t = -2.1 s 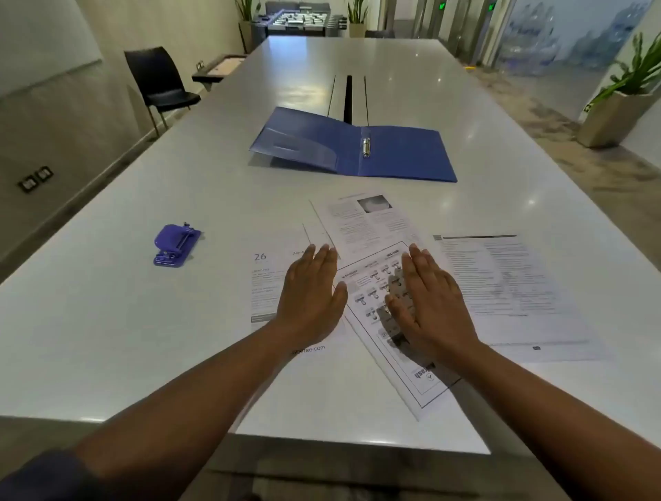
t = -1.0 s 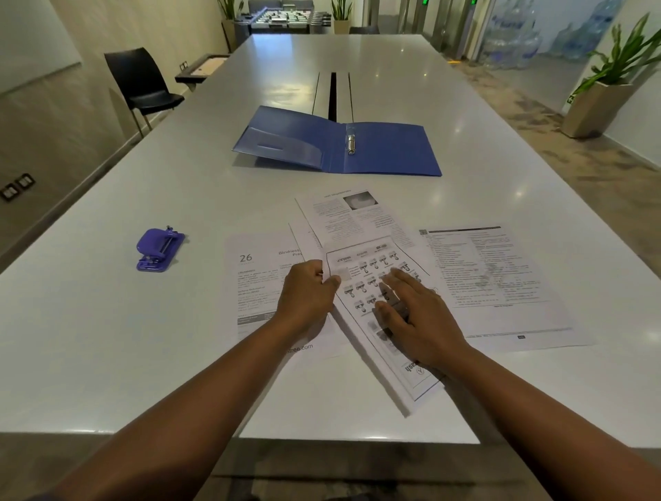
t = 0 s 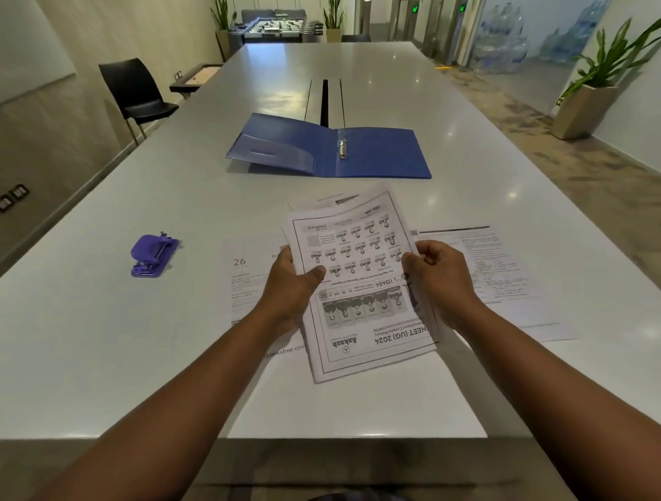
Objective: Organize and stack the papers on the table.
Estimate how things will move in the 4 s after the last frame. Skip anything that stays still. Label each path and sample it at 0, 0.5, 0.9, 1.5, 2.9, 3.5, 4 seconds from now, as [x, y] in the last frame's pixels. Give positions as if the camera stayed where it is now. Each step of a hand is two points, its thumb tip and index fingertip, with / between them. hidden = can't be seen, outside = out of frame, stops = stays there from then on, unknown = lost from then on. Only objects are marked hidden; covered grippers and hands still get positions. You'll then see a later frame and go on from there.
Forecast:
bordered NEET advertisement sheet: [356, 287] [359, 297] [360, 298] [362, 300] [359, 299] [333, 373] hidden
question sheet with QR code: [494, 277] [494, 277] [477, 266] [488, 273] [470, 251] [376, 278] [368, 230]
left hand: [322, 269]/[313, 252] [320, 276]/[315, 259] [322, 277]/[319, 263] [324, 277]/[321, 265] [318, 271]/[321, 264] [333, 267]/[334, 258] [320, 234]/[327, 216]
right hand: [408, 257]/[402, 251] [426, 296]/[443, 287] [465, 275]/[475, 268] [486, 286]/[527, 287] [524, 253]/[519, 255] [426, 278]/[424, 276] [407, 245]/[409, 219]

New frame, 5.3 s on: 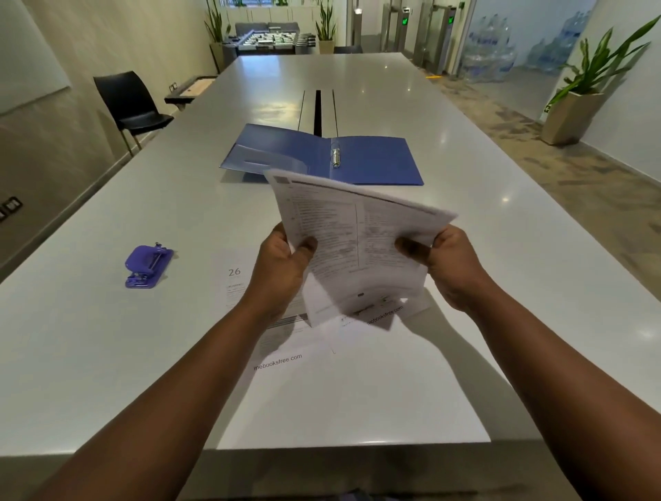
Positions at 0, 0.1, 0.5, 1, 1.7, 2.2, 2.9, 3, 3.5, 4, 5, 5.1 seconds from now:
question sheet with QR code: [356, 246] [356, 244] [380, 256] [399, 261] [376, 257] [380, 259] [399, 244] [407, 242] [429, 213] hidden hidden hidden
text sheet with dark photo: [338, 217] [338, 217] [338, 217] [338, 217] [316, 232] [322, 231] [311, 167] [317, 171] [354, 231] [361, 243] stops
left hand: [313, 237]/[314, 222] [310, 233]/[314, 222] [321, 257]/[322, 249] [332, 280]/[318, 249] [329, 287]/[317, 250] [320, 247]/[326, 244] [268, 147]/[279, 148] [273, 159]/[283, 159] [313, 236]/[315, 234] [319, 246]/[325, 240] stops
right hand: [397, 243]/[398, 226] [398, 240]/[396, 228] [414, 242]/[408, 235] [432, 254]/[431, 249] [410, 254]/[406, 248] [407, 251]/[404, 249] [421, 246]/[420, 239] [420, 247]/[419, 238] [407, 234]/[403, 227] [418, 218]/[394, 226] [399, 238]/[397, 234] [400, 238]/[397, 234]

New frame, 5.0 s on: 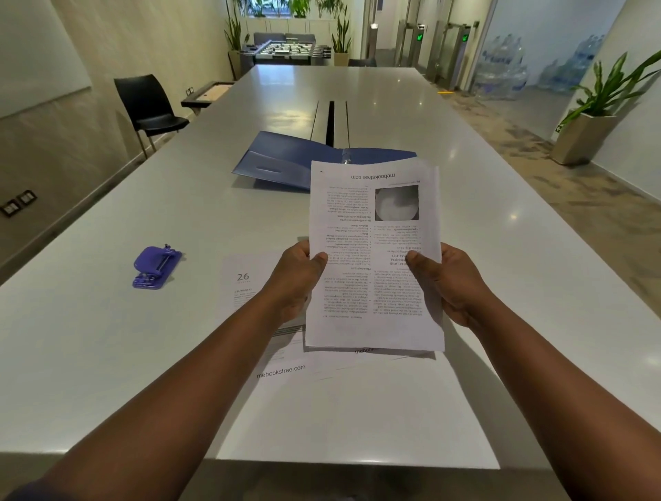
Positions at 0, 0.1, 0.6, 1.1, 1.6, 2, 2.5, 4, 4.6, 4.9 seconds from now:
text sheet with dark photo: [372, 254] [374, 255] [392, 297] [386, 303] [385, 293] [363, 284] [354, 292] [414, 256] [433, 224] [440, 226]
text sheet with forceps illustrations: [367, 333] [367, 333] [367, 333] [317, 302] [301, 294] [269, 309] [261, 313] [300, 281] [304, 217] [336, 219]
chapter 26 title sheet: [281, 336] [281, 336] [281, 336] [281, 336] [281, 336] [281, 336] [281, 336] [289, 362] [311, 324] [311, 324]
left hand: [326, 254]/[332, 247] [327, 255]/[334, 249] [316, 295]/[301, 267] [310, 276]/[303, 273] [284, 268]/[274, 277] [248, 282]/[239, 288] [233, 297]/[232, 295] [257, 258]/[251, 255] [263, 174]/[261, 176] [267, 161]/[271, 155]
right hand: [408, 252]/[406, 249] [409, 253]/[406, 249] [419, 290]/[416, 286] [411, 296]/[410, 291] [412, 287]/[408, 285] [392, 280]/[387, 276] [381, 286]/[377, 282] [442, 259]/[440, 251] [467, 222]/[466, 214] [444, 231]/[436, 223]

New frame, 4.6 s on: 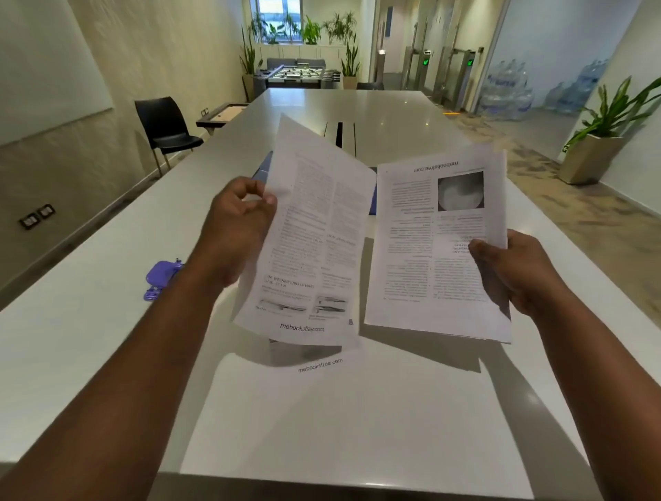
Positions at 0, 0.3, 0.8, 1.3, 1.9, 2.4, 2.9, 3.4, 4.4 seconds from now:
text sheet with dark photo: [438, 243] [445, 245] [429, 285] hidden hidden hidden hidden hidden hidden
text sheet with forceps illustrations: [312, 238] [341, 242] [356, 268] [367, 296] [375, 226] [381, 239] [392, 246] [393, 245] [387, 299]
chapter 26 title sheet: [310, 356] [310, 356] [310, 356] [310, 356] [310, 356] [310, 356] [310, 356] [310, 356] [294, 321]
left hand: [273, 194]/[271, 195] [277, 182]/[281, 176] [303, 242]/[307, 244] [321, 246]/[320, 242] [321, 222]/[325, 211] [335, 239]/[335, 228] [345, 258]/[346, 244] [343, 258]/[344, 247] [302, 315]/[261, 302]
right hand: [471, 242]/[470, 233] [448, 251]/[441, 242] [415, 240]/[397, 245] [403, 261]/[395, 243] [419, 235]/[413, 233] [411, 258]/[407, 243] [407, 280]/[405, 257] [411, 274]/[408, 251] [408, 307]/[400, 284]

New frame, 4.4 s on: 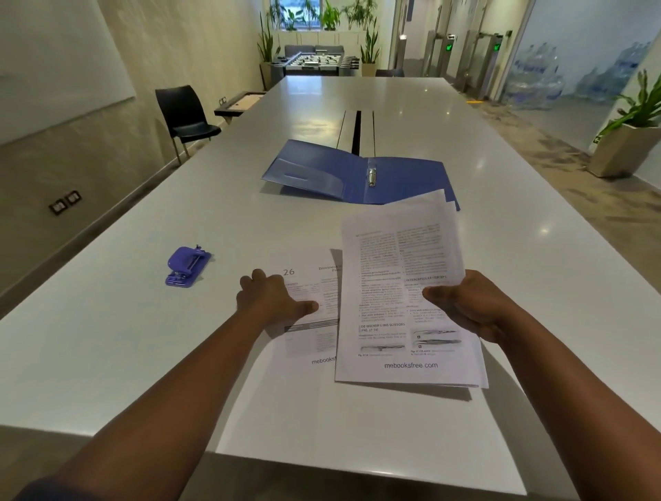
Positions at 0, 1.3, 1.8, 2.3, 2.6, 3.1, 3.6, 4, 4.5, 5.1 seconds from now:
text sheet with forceps illustrations: [405, 291] [413, 298] [422, 293] [461, 252] [460, 259] hidden hidden hidden hidden hidden
chapter 26 title sheet: [310, 310] [314, 307] [333, 226] [374, 266] [379, 276] [395, 288] [372, 227] [390, 229] [407, 243] [409, 255]
left hand: [318, 304]/[278, 290] [302, 298]/[263, 251] [319, 211]/[305, 143] [342, 259]/[326, 236] [347, 270]/[339, 253] [354, 278]/[353, 262] [335, 252]/[332, 231] [329, 245]/[325, 222] [329, 258]/[323, 238] [336, 271]/[333, 253]
right hand: [426, 300]/[418, 277] [436, 309]/[430, 287] [437, 303]/[432, 280] [426, 279]/[413, 259] [424, 287]/[411, 266] [431, 283]/[415, 269] [499, 247]/[438, 243] [437, 271]/[437, 259] [464, 270]/[461, 255] [458, 289]/[457, 269]

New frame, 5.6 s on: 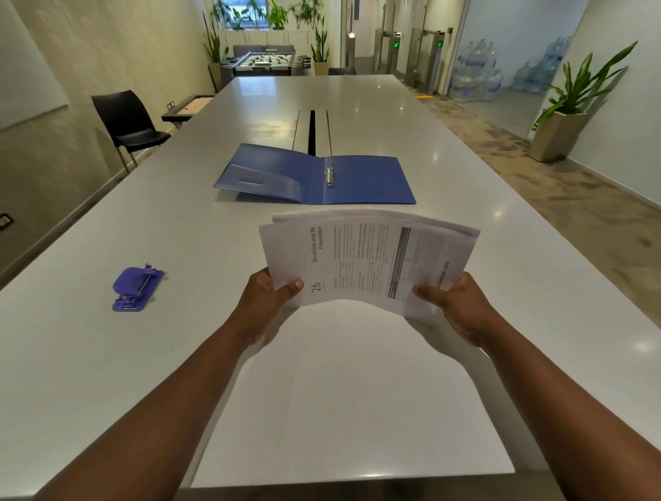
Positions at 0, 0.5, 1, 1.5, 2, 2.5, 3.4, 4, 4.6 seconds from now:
chapter 26 title sheet: [367, 260] [366, 246] [359, 227] [356, 209] [366, 229] [366, 241] [363, 269] [340, 283] [337, 285]
left hand: [301, 284]/[301, 268] [288, 250]/[287, 240] [328, 255]/[330, 239] [307, 223]/[315, 211] [314, 240]/[320, 228] [319, 260]/[322, 246] [307, 269]/[311, 261] [287, 287]/[295, 279] [285, 282]/[291, 276]
right hand: [415, 292]/[411, 270] [417, 283]/[409, 256] [392, 276]/[394, 250] [419, 245]/[429, 209] [397, 259]/[395, 240] [389, 281]/[385, 260] [389, 272]/[383, 261] [363, 281]/[359, 267] [359, 288]/[354, 274]

